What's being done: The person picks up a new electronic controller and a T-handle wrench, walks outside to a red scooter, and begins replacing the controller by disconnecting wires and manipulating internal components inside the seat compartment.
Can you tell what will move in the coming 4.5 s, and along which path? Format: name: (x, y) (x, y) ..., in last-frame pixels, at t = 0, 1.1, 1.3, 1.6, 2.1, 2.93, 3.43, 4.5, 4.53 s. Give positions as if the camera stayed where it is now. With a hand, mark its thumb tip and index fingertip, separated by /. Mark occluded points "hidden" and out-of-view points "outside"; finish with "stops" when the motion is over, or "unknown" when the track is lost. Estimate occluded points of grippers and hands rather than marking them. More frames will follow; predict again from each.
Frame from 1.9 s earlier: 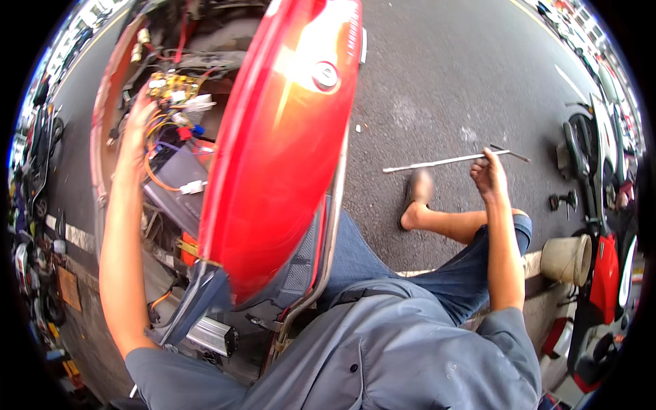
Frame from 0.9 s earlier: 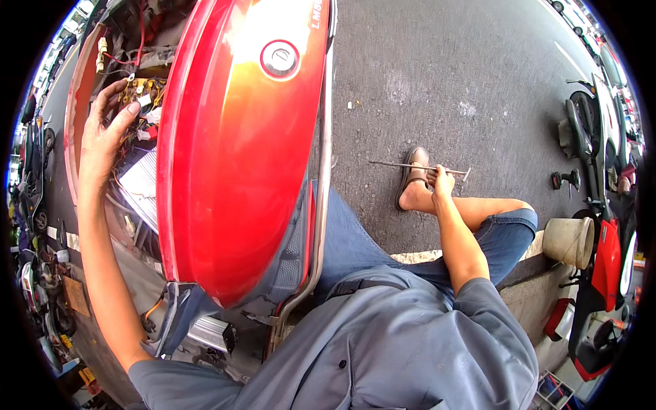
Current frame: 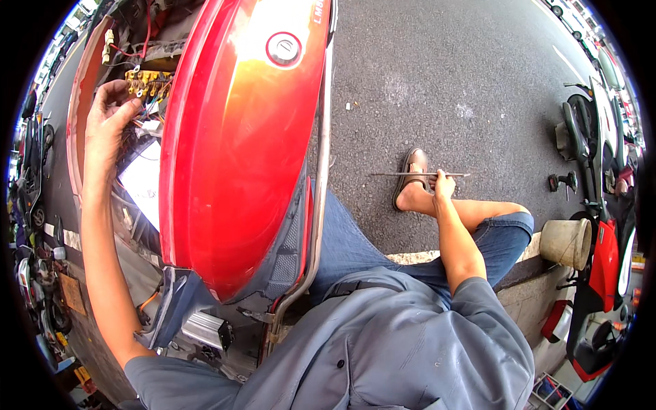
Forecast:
metal T-handle socket wrench: (420, 174) (409, 136) (395, 134) (373, 134) (350, 146) (342, 136) (357, 141) (417, 129) (419, 129)
left hand: (137, 99)/(131, 82) (202, 257)/(132, 141) (218, 235)/(132, 163) (134, 234)/(110, 225) (149, 217)/(127, 210) (193, 236)/(131, 234) (344, 224)/(331, 221) (368, 200)/(355, 198) (369, 198)/(356, 196)
right hand: (440, 170)/(438, 174) (426, 119)/(422, 125) (401, 123)/(399, 128) (376, 121)/(375, 126) (348, 121)/(351, 127) (337, 119)/(340, 125) (362, 111)/(364, 116) (414, 129)/(393, 133) (418, 128)/(394, 132)

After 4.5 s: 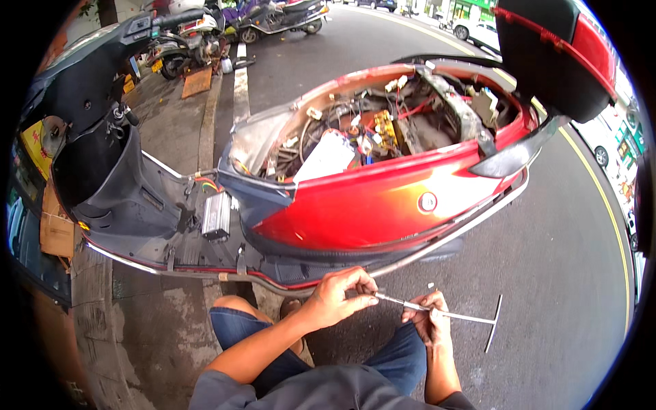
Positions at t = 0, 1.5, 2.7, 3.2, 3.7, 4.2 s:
metal T-handle socket wrench: (435, 311) (401, 317) (499, 276) (473, 179) (502, 175) (495, 182)
left hand: (374, 300)/(371, 291) (334, 290)/(337, 277) (438, 269)/(442, 241) (369, 135)/(368, 125) (392, 115)/(377, 113) (385, 138)/(380, 132)
right hand: (435, 312)/(424, 303) (379, 289)/(379, 287) (465, 256)/(460, 248) (574, 240)/(547, 218) (576, 267)/(561, 259) (582, 262)/(567, 254)

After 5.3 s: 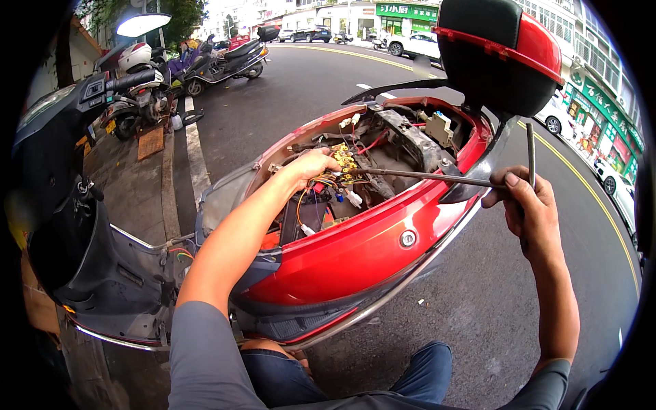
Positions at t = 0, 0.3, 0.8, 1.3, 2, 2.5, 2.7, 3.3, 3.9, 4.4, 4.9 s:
metal T-handle socket wrench: (441, 177) (441, 167) (436, 143) (434, 121) (418, 118) (410, 100) (421, 119) (408, 121) (394, 109) (395, 93) (429, 115)
left hand: (342, 167)/(341, 159) (343, 166)/(342, 158) (346, 161)/(335, 155) (349, 154)/(348, 156) (340, 168)/(341, 161) (339, 161)/(340, 158) (343, 161)/(341, 157) (342, 166)/(344, 161) (341, 165)/(341, 160) (341, 162)/(344, 155) (341, 159)/(341, 154)
right hand: (513, 174)/(498, 179) (514, 156)/(501, 161) (496, 100)/(497, 122) (491, 60)/(495, 64) (467, 60)/(454, 68) (484, 31)/(462, 21) (465, 50)/(459, 63) (448, 37)/(421, 54) (465, 13)/(445, 8) outside (508, 71)/(490, 56)

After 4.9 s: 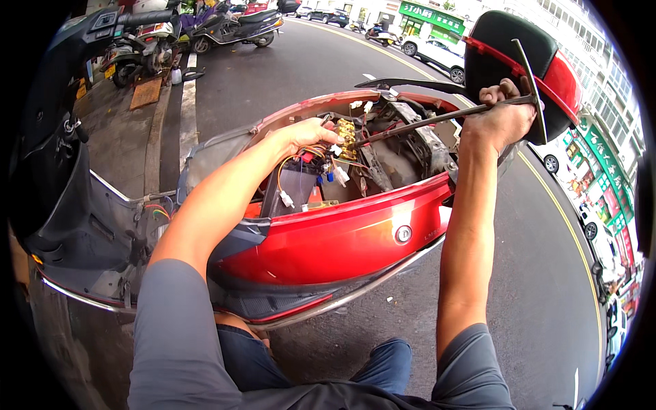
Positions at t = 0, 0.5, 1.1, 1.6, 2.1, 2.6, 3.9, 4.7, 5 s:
metal T-handle socket wrench: (446, 117) (443, 147) (436, 147) (457, 184) (457, 204) (425, 326) (371, 316) (495, 258) (465, 182)
yellow terminal block with wires: (347, 137) (346, 136) (334, 130) (327, 130) (341, 141) (339, 133) hidden (345, 144) (345, 143)
left hand: (344, 140)/(344, 135) (340, 139)/(341, 133) (321, 131)/(321, 127) (322, 132)/(319, 127) (333, 137)/(334, 135) (334, 135)/(330, 130) (336, 138)/(338, 135) (346, 153)/(348, 148) (342, 154)/(344, 145)
right hand: (533, 97)/(519, 78) (532, 147)/(503, 128) (479, 112)/(462, 132) (472, 188)/(461, 183) (509, 249)/(498, 240) (447, 319)/(441, 323) (392, 310)/(388, 312) (553, 276)/(541, 267) (516, 195)/(499, 191)

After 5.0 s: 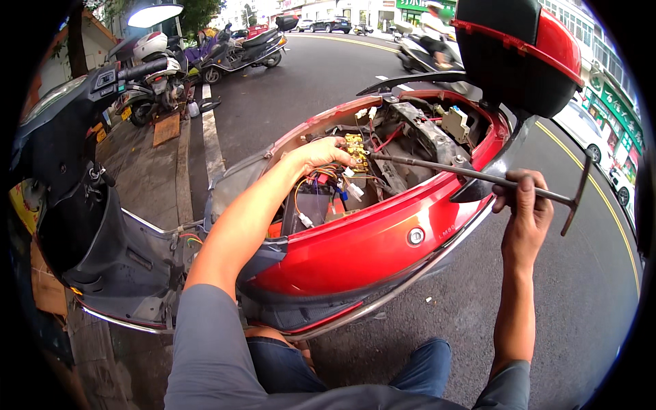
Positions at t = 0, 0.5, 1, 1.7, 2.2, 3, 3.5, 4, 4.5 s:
metal T-handle socket wrench: (472, 173) (447, 161) (396, 117) (417, 161) (424, 90) (383, 79) (381, 82) (379, 89) (383, 104)
right hand: (527, 177)/(510, 176) (490, 145)/(479, 152) (476, 31)/(481, 19) (450, 22)/(466, 74) (503, 22)/(470, 11) (426, 16)/(412, 24) (416, 3)/(399, 17) (418, 2)/(404, 14) (439, 4)/(424, 13)

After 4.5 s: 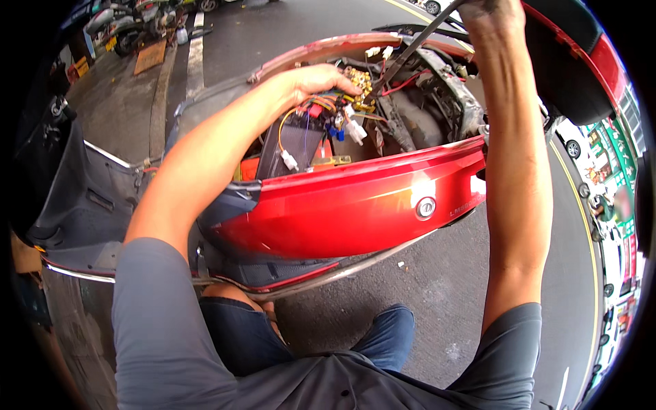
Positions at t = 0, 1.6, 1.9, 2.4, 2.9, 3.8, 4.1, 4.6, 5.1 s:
metal T-handle socket wrench: (422, 37) (481, 197) (479, 270) (402, 301) (398, 305) stops
yellow terminal block with wires: (358, 86) (354, 86) (359, 86) (360, 85) (362, 84) (355, 78) (356, 70) (358, 78) (373, 111)
white plastic wire connector: (356, 131) (356, 131) (356, 131) (356, 131) (356, 131) (356, 131) (356, 131) (356, 131) (384, 70)
left hand: (359, 93)/(362, 94) (356, 91)/(358, 93) (356, 91)/(353, 92) (350, 65)/(355, 56) (355, 92)/(356, 88) (342, 89)/(345, 71) (350, 76)/(351, 69) (343, 71)/(352, 54) (371, 77)/(368, 76)
right hand: outside (507, 250)/(511, 235) (524, 295)/(515, 290) (415, 291)/(412, 296) (444, 270)/(441, 277) (375, 79)/(368, 80) (376, 98)/(371, 100) (393, 75)/(385, 73) (410, 71)/(389, 61)

